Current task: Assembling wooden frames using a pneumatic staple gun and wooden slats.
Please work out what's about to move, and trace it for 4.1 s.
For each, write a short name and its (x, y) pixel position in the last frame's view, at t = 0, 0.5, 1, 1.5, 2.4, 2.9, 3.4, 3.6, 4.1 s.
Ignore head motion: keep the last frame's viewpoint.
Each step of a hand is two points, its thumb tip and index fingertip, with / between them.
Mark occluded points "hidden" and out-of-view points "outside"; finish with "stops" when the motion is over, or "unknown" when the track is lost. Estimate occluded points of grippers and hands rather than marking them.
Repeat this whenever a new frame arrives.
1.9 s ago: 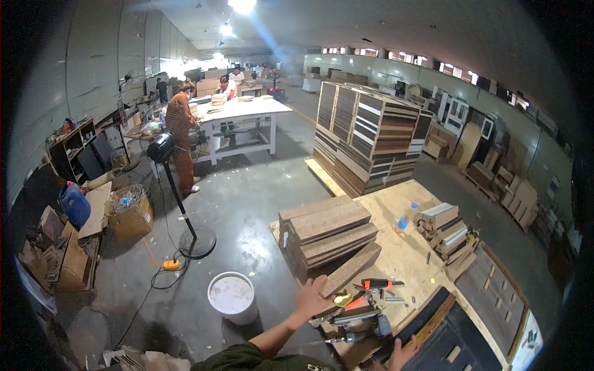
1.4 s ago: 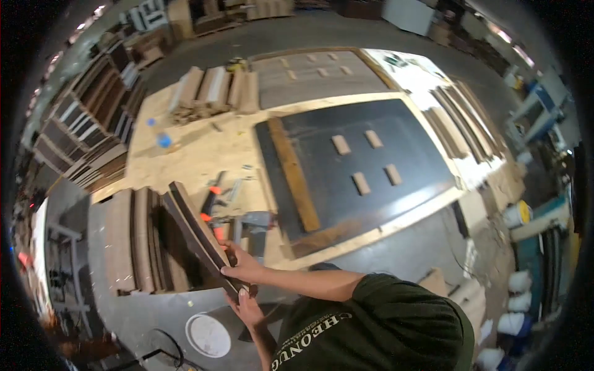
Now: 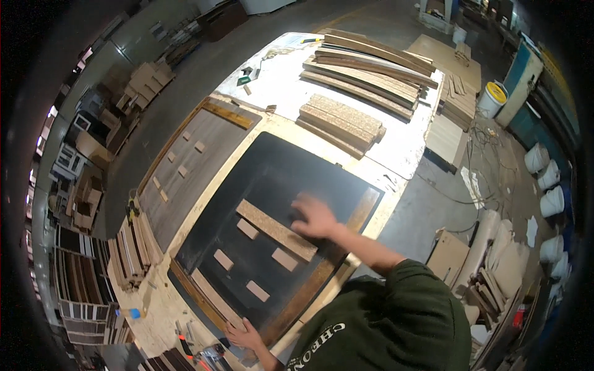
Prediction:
wide particleboard slat: (276, 230) (276, 230) (276, 230) (276, 230) (276, 230) (285, 206) (296, 197) stops
narrow particleboard slat: hidden hidden (304, 145) (232, 274) (243, 264) (248, 264) (249, 266) (248, 268) (251, 271)
narrow particleboard slat: hidden hidden (312, 140) (241, 263) (251, 233) (274, 211) (277, 228) (274, 235) (271, 232)
left hand: (243, 318)/(225, 323) (243, 326)/(225, 326) (249, 320)/(230, 324) (259, 271)/(237, 272) (272, 278)/(249, 272) (275, 279)/(252, 272) (270, 274)/(254, 268) (270, 275)/(255, 269) (274, 278)/(257, 274)
right hand: (297, 225)/(296, 204) (362, 141)/(381, 126) (341, 162)/(338, 162) (284, 287)/(283, 272) (288, 248)/(287, 247) (305, 232)/(307, 231) (313, 253)/(308, 234) (311, 263)/(303, 244) (307, 260)/(300, 241)

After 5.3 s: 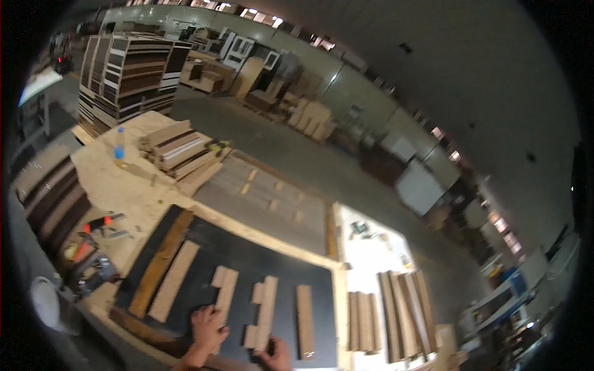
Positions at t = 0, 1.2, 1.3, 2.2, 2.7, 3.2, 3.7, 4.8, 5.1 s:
wide particleboard slat: (174, 281) (170, 271) (170, 272) (168, 272) (165, 270) (168, 278) stops
long wooden slat: hidden hidden hidden hidden hidden hidden (414, 316) (404, 318) (378, 320)
long wooden slat: hidden hidden hidden hidden hidden hidden (412, 313) (404, 317) (375, 314)
left hand: (227, 330)/(221, 313) (169, 298)/(172, 285) (167, 299)/(170, 286) (164, 296)/(161, 279) (160, 294)/(155, 276) (189, 324)/(184, 313) (297, 364)/(295, 349) (287, 350)/(284, 335) (293, 351)/(291, 337)
right hand: (253, 349)/(264, 332) (259, 347)/(274, 329) (259, 347)/(274, 329) (256, 354)/(271, 336) (248, 347)/(264, 330) (350, 354)/(363, 348) (412, 350)/(423, 346) (406, 354)/(414, 349) (385, 369)/(387, 356)

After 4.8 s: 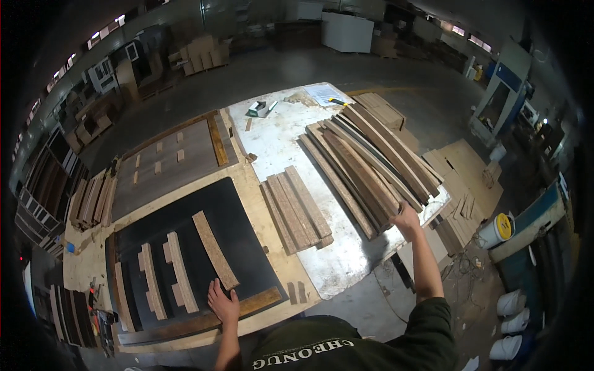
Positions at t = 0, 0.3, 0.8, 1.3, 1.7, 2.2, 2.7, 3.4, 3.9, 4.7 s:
wide particleboard slat: (122, 298) (122, 298) (122, 298) (122, 298) (122, 298) (122, 298) (122, 298) (122, 298) (122, 298) (125, 283)
long wooden slat: (357, 178) (316, 201) (166, 296) (177, 331) (180, 329) (174, 323) (186, 318) (182, 315) (178, 321) (182, 321)
long wooden slat: (365, 173) (315, 194) (171, 282) (153, 242) (162, 238) stops
left hand: (232, 292)/(215, 280) (237, 291)/(222, 278) (165, 301)/(165, 299) (169, 328)/(178, 327) (171, 330)/(186, 332) (149, 334)/(155, 334) (133, 333)/(132, 332) (120, 323)/(118, 319) (154, 325)/(151, 320) (138, 294)/(132, 281)
right hand: (391, 222)/(401, 210) (365, 260)/(361, 239) (245, 299)/(230, 280) (191, 255)/(186, 240) (204, 328)/(193, 315) (204, 322)/(193, 311) (215, 314)/(203, 304) (205, 315)/(196, 304) stops

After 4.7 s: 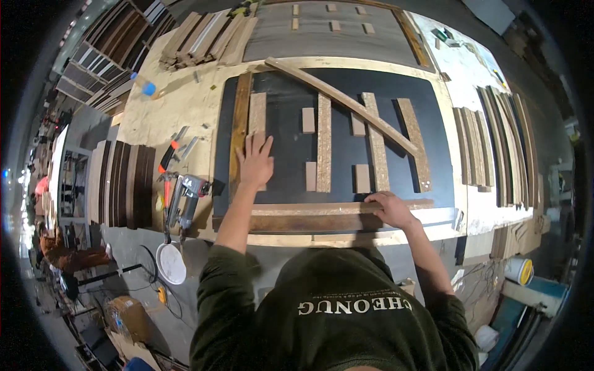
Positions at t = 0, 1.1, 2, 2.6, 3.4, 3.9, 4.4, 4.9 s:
wide particleboard slat: (257, 137) (264, 144) (256, 150) (252, 147) (251, 151) (254, 147) (257, 146) (258, 144)
gray pneumatic staple gun: (187, 198) (187, 198) (187, 198) (187, 198) (192, 189) (190, 192) (224, 210) (225, 209)
left hand: (270, 157)/(269, 136) (280, 161)/(279, 139) (273, 147)/(272, 128) (271, 149)/(263, 128) (203, 199)/(182, 178) (192, 206)/(197, 202) (216, 226)/(218, 200) (219, 223)/(222, 202)
right hand: (378, 212)/(371, 200) (283, 221)/(271, 196) (277, 215)/(265, 188) (276, 217)/(266, 189) (276, 214)/(265, 183) (275, 217)/(263, 181) stops

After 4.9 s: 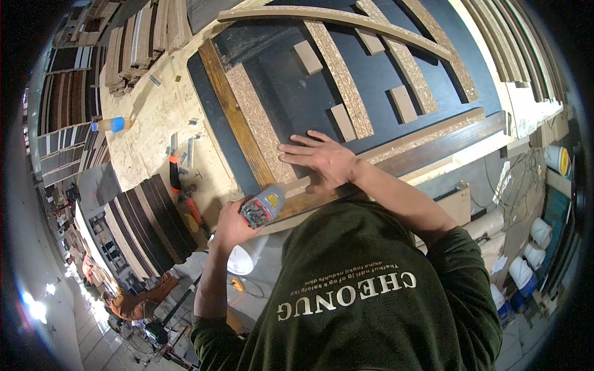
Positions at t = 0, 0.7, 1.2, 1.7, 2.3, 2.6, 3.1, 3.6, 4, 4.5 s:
gray pneumatic staple gun: (262, 208) (264, 208) (269, 207) (267, 204) (258, 153) (309, 153) (323, 148) (345, 160) (359, 161) (360, 164)
left hand: (263, 225)/(254, 199) (265, 224)/(257, 201) (268, 224)/(258, 200) (267, 220)/(253, 199) (214, 205)/(190, 177) (288, 196)/(268, 183) (296, 191)/(277, 184) (292, 253)/(271, 243) (294, 278)/(278, 252) (297, 309)/(276, 265)
right hand: (313, 189)/(285, 157) (314, 190)/(285, 158) (314, 189)/(285, 158) (314, 189)/(285, 158) (273, 217)/(260, 186) (302, 196)/(302, 184) (319, 172)/(322, 181) (406, 126)/(341, 127) (413, 114)/(358, 125) (405, 111)/(360, 128)

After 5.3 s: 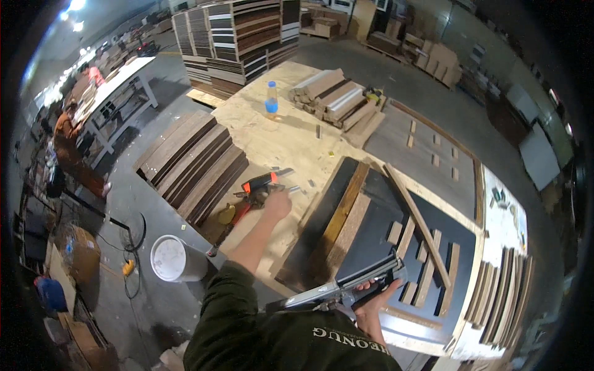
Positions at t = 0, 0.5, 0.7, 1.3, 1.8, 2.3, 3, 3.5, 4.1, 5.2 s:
gray pneumatic staple gun: (362, 283) (358, 286) (358, 283) (375, 286) (381, 289) (373, 285) stops
strip of metal staples: (290, 190) (321, 209) (358, 262) hidden hidden hidden hidden hidden hidden hidden
left hand: (288, 199)/(286, 193) (311, 221)/(312, 212) (344, 269)/(352, 254) (354, 288)/(363, 275) (323, 291)/(336, 287) (363, 286)/(364, 281) (366, 289)/(369, 283) (359, 285)/(364, 278) (363, 290)/(369, 284) (370, 284)/(367, 281)
right hand: (403, 279)/(374, 284) (399, 283)/(372, 283) (397, 283)/(367, 275) (403, 291)/(372, 278) (407, 292)/(378, 287) (400, 289)/(370, 277) (399, 292)/(367, 277) stops

